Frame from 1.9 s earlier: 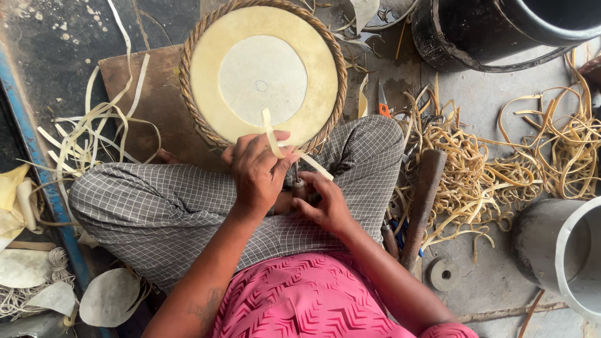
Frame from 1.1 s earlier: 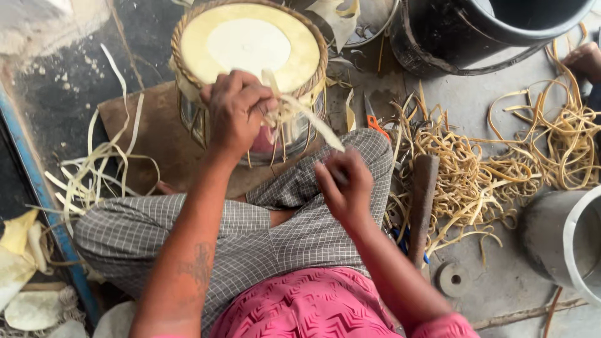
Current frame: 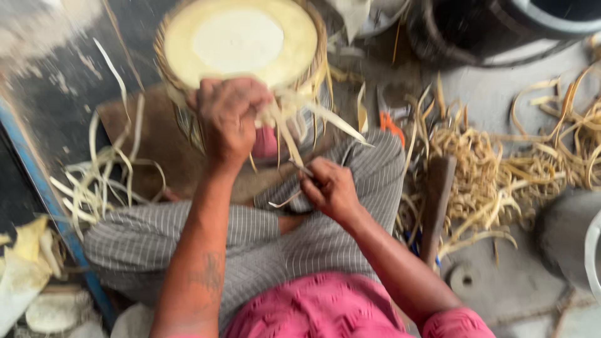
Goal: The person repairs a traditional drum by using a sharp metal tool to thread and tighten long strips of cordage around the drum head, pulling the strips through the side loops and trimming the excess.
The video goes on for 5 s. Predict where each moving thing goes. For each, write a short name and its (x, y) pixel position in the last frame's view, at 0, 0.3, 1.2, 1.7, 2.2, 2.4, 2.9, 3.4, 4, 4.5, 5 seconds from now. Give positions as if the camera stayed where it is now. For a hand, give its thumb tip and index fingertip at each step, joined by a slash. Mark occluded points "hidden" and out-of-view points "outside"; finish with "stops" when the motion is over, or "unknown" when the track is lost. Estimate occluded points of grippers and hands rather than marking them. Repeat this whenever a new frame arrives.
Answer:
drum with braided rim: (242, 61) (235, 57) (236, 64) (223, 65) (230, 66) (235, 88) (233, 110) (238, 118) (238, 118) (235, 114) (231, 112)
wooden-handled awl: hidden hidden (320, 144) (316, 140) (309, 157) (303, 183) (308, 191) (313, 199) stops
pale rawhide lacing strip: (331, 116) (331, 116) (214, 51) (212, 38) (212, 38) (212, 38) (281, 223) (276, 217) (256, 228) (229, 185) (229, 189)
pale rawhide lacing strip: (292, 150) (280, 125) (280, 125) (280, 125) hidden hidden hidden hidden hidden hidden hidden
left hand: (264, 96)/(266, 95) (259, 80)/(246, 79) (263, 76)/(242, 85) (280, 96)/(243, 86) (282, 114)/(259, 110) (279, 153)/(278, 148) (274, 179)/(274, 172) (299, 204)/(293, 196) (303, 210)/(300, 207) (269, 174)/(263, 168) (275, 172)/(271, 173)
right hand: (303, 177)/(313, 181) (358, 159)/(369, 145) (323, 161)/(317, 132) (314, 157)/(312, 123) (317, 164)/(305, 139) (314, 179)/(312, 158) (322, 214)/(317, 217) (320, 202)/(311, 192) (313, 205)/(307, 182) (326, 193)/(323, 184) (315, 191)/(314, 179)

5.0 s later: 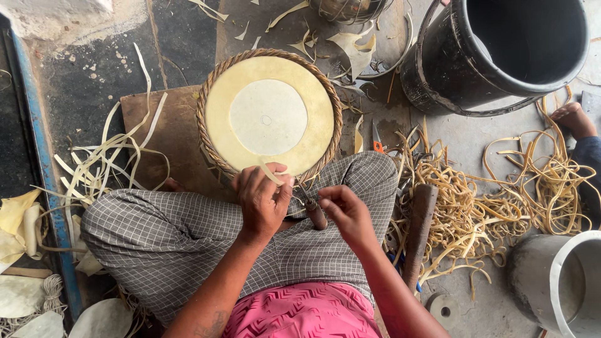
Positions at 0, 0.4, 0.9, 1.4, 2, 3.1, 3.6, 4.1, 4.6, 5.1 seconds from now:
drum with braided rim: (269, 119) (272, 117) (270, 103) (277, 121) (275, 120) (272, 120) (272, 119) (259, 115) (258, 107) (264, 105)
wooden-handled awl: (315, 211) (312, 216) (321, 270) (327, 254) (327, 254) (327, 254) (328, 264) (358, 144) (303, 107) (254, 106)
pale rawhide lacing strip: (270, 174) (286, 169) (295, 142) (300, 189) (301, 201) (302, 199) (292, 216) stops
left hand: (293, 179)/(288, 179) (306, 178)/(299, 171) (297, 153)/(300, 145) (296, 187)/(303, 184) (288, 190)/(300, 181) (282, 190)/(290, 168) (277, 192)/(277, 167) (259, 170)/(262, 155) (265, 176)/(265, 156) (253, 160)/(259, 149)
right hand: (322, 204)/(321, 194) (305, 214)/(307, 207) (310, 288)/(307, 270) (307, 202)/(312, 204) (299, 202)/(303, 201) (300, 203)/(303, 207) (334, 275)/(334, 253) (398, 129)/(379, 98) (343, 95)/(321, 87) (262, 91)/(256, 109)

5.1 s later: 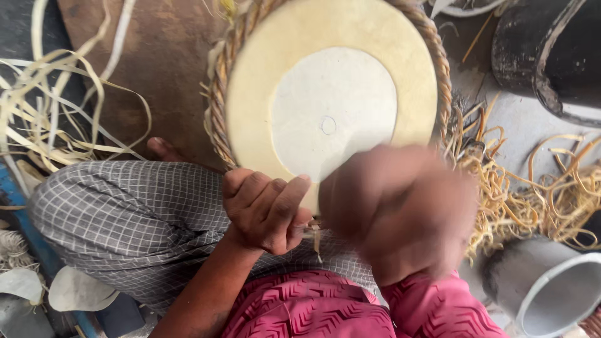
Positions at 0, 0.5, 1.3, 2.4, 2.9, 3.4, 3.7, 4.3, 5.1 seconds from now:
drum with braided rim: (331, 113) (324, 118) (326, 117) (339, 123) stops
wooden-handled awl: (362, 202) (362, 215) (358, 210) (358, 210) (358, 210) (358, 210) (358, 210) (339, 174) (354, 198)
pale rawhide lacing strip: hidden hidden (329, 304) (315, 258) (312, 302) (312, 316) (321, 295) (316, 273) (355, 321)
left hand: (300, 208)/(305, 177) (294, 209)/(292, 196) (325, 230)/(309, 205) (305, 240)/(296, 225) (300, 255)/(315, 249) (324, 270)/(326, 253) (307, 243)/(307, 234) (289, 207)/(287, 203) (316, 220)/(295, 200)
right hand: (390, 180)/(361, 201) (427, 160)/(389, 157) (324, 263)/(325, 246) (309, 256)/(299, 259) (329, 255)/(326, 255) (328, 275)/(329, 268) (347, 247)/(349, 236) (322, 151)/(320, 132) (340, 191)/(346, 145)

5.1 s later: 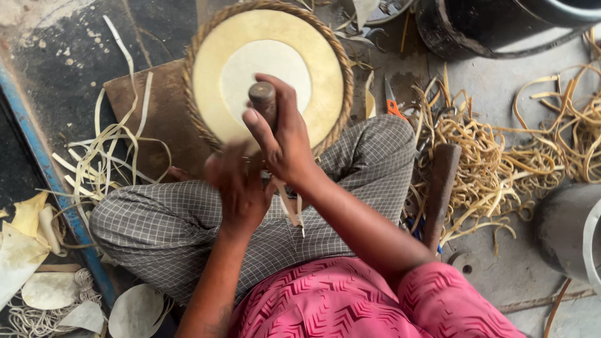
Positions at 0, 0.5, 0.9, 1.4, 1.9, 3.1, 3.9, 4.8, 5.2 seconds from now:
drum with braided rim: (267, 83) (264, 102) (263, 96) (268, 98) (260, 107) (266, 89) (262, 79) (267, 110) (267, 110)
wooden-handled awl: (264, 113) (299, 149) (314, 249) (314, 249) (314, 249) (353, 107) (262, 99) (271, 127) (271, 127)
pale rawhide lacing strip: (300, 211) (300, 211) (300, 211) (300, 211) (300, 211) (300, 211) hidden (275, 214) (272, 202)
pale rawhide lacing strip: (286, 202) (289, 179) (289, 179) (299, 134) (277, 126) (235, 122) stops
left hand: (282, 175)/(259, 159) (280, 175)/(271, 165) (282, 177)/(274, 160) (283, 177)/(276, 164) (276, 181)/(268, 171) (280, 176)/(272, 168) (265, 159)/(263, 144) (274, 197)/(284, 202) (266, 202)/(283, 206)
right hand: (252, 108)/(255, 84) (310, 159)/(307, 131) (316, 215)/(319, 198) (301, 155)/(307, 143) (291, 145)/(294, 149) (391, 99)/(389, 74) (246, 98)/(230, 87) (302, 223)/(300, 226) (306, 214)/(306, 217)

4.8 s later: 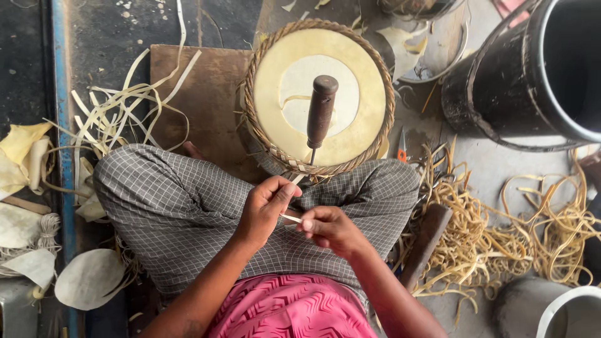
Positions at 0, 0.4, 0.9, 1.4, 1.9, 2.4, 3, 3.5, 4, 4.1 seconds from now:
drum with braided rim: (318, 100) (318, 100) (318, 100) (318, 100) (318, 100) (318, 100) (318, 100) (318, 100) (318, 116) (325, 113)
wooden-handled awl: (320, 115) (320, 115) (320, 115) (320, 115) (320, 115) (317, 113) (317, 116) (324, 123) (386, 98) (441, 53)
pale rawhide lacing strip: (289, 202) (293, 186) (297, 195) (293, 208) (297, 193) (298, 190) (299, 192) (296, 191) (332, 126) (332, 126)
left hand: (290, 188)/(297, 196) (282, 190)/(296, 198) (298, 205)/(298, 206) (306, 219)/(310, 208) (299, 191)/(302, 190) (301, 180)/(300, 180) (302, 182)/(297, 185) (300, 178)/(294, 177) (311, 178)/(307, 170) (310, 178)/(308, 172)
right hand: (304, 223)/(301, 226) (312, 214)/(309, 219) (308, 212)/(298, 219) (308, 227)/(310, 222) (330, 169)/(340, 158) (309, 74)/(310, 70) (313, 77)/(313, 73) (329, 85)/(328, 82) (416, 52)/(396, 52) (446, 47)/(415, 56)

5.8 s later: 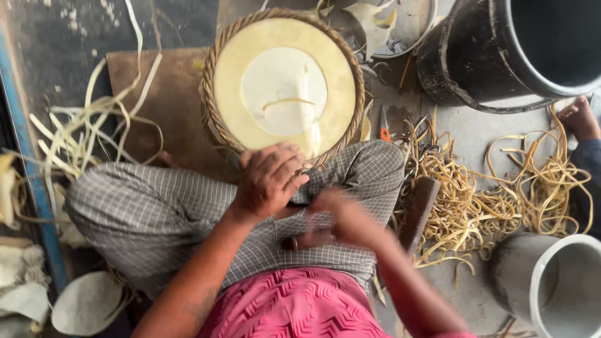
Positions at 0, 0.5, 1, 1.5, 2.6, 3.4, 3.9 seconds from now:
wooden-handled awl: (315, 238) (403, 177) (371, 158) (362, 219) (319, 242) (319, 242) (314, 230)
pale rawhide lacing strip: (289, 100) (289, 100) (289, 100) (289, 100) (338, 223) (302, 176) (286, 127)
left hand: (305, 178)/(300, 163) (301, 179)/(291, 169) (304, 177)/(291, 166) (304, 172)/(291, 161) (321, 193)/(325, 178) (318, 208)/(309, 205) (287, 161)/(278, 162)
right hand: (321, 216)/(312, 210) (439, 168)/(446, 157) (406, 160)/(419, 148) (356, 228)/(351, 195) (331, 195)/(321, 199) (327, 215)/(318, 193) (312, 222)/(309, 197)

